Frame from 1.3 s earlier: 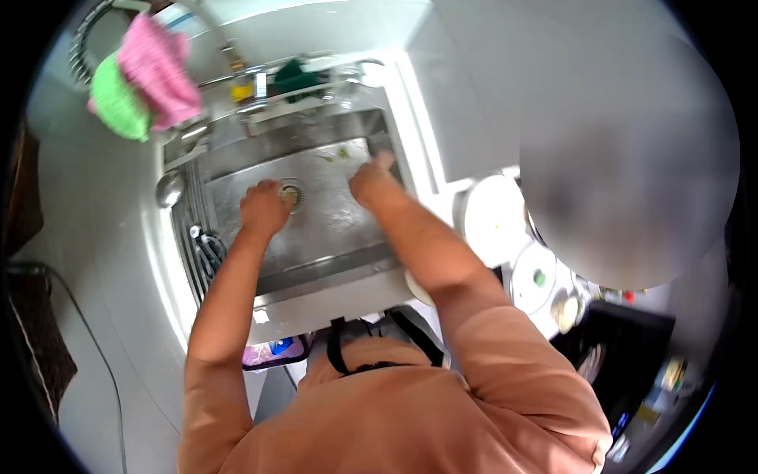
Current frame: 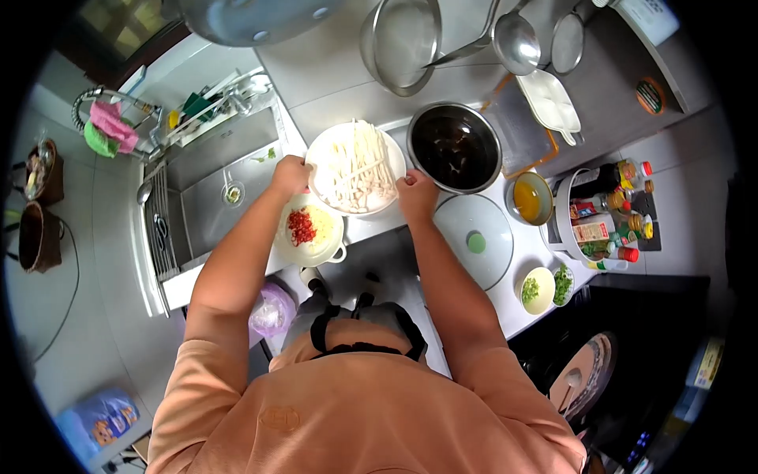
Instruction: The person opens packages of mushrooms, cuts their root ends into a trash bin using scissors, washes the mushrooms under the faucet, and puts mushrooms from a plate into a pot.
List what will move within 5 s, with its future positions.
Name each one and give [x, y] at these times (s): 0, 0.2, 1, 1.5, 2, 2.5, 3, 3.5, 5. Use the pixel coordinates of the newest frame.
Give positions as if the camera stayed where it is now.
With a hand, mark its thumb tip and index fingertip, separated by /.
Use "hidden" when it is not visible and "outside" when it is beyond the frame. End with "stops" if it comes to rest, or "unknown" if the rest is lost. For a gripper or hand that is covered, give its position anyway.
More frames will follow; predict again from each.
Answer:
white plate of mushrooms: [355, 168] [328, 183] [190, 419] outside outside outside outside outside outside
bunch of white mushrooms: hidden hidden hidden outside outside outside outside [186, 467] [190, 467]
left hand: [311, 168]/[312, 173] [284, 198]/[290, 199] [201, 429]/[200, 419] outside outside outside outside outside outside
right hand: [401, 180]/[406, 173] [382, 175]/[386, 165] [180, 425]/[176, 416] outside outside outside outside [186, 469]/[182, 465] [174, 472]/[171, 467]

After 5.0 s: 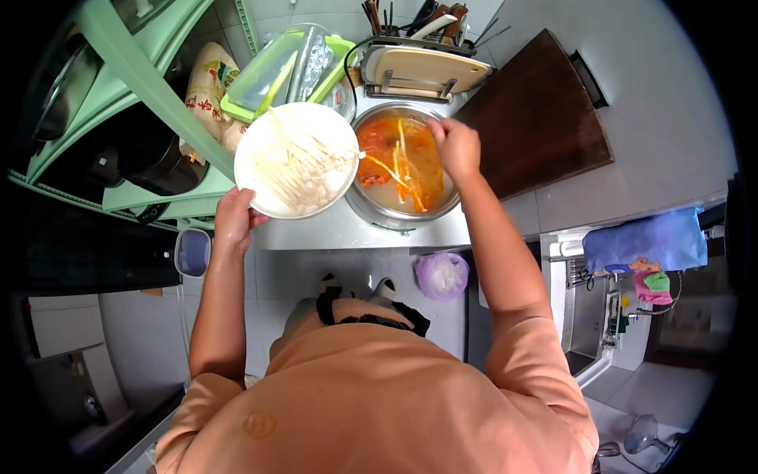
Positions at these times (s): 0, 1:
white plate of mushrooms: [296, 160] [478, 246]
left hand: [251, 190]/[259, 186] [428, 235]/[436, 235]
right hand: [426, 135]/[431, 133] [530, 279]/[514, 271]

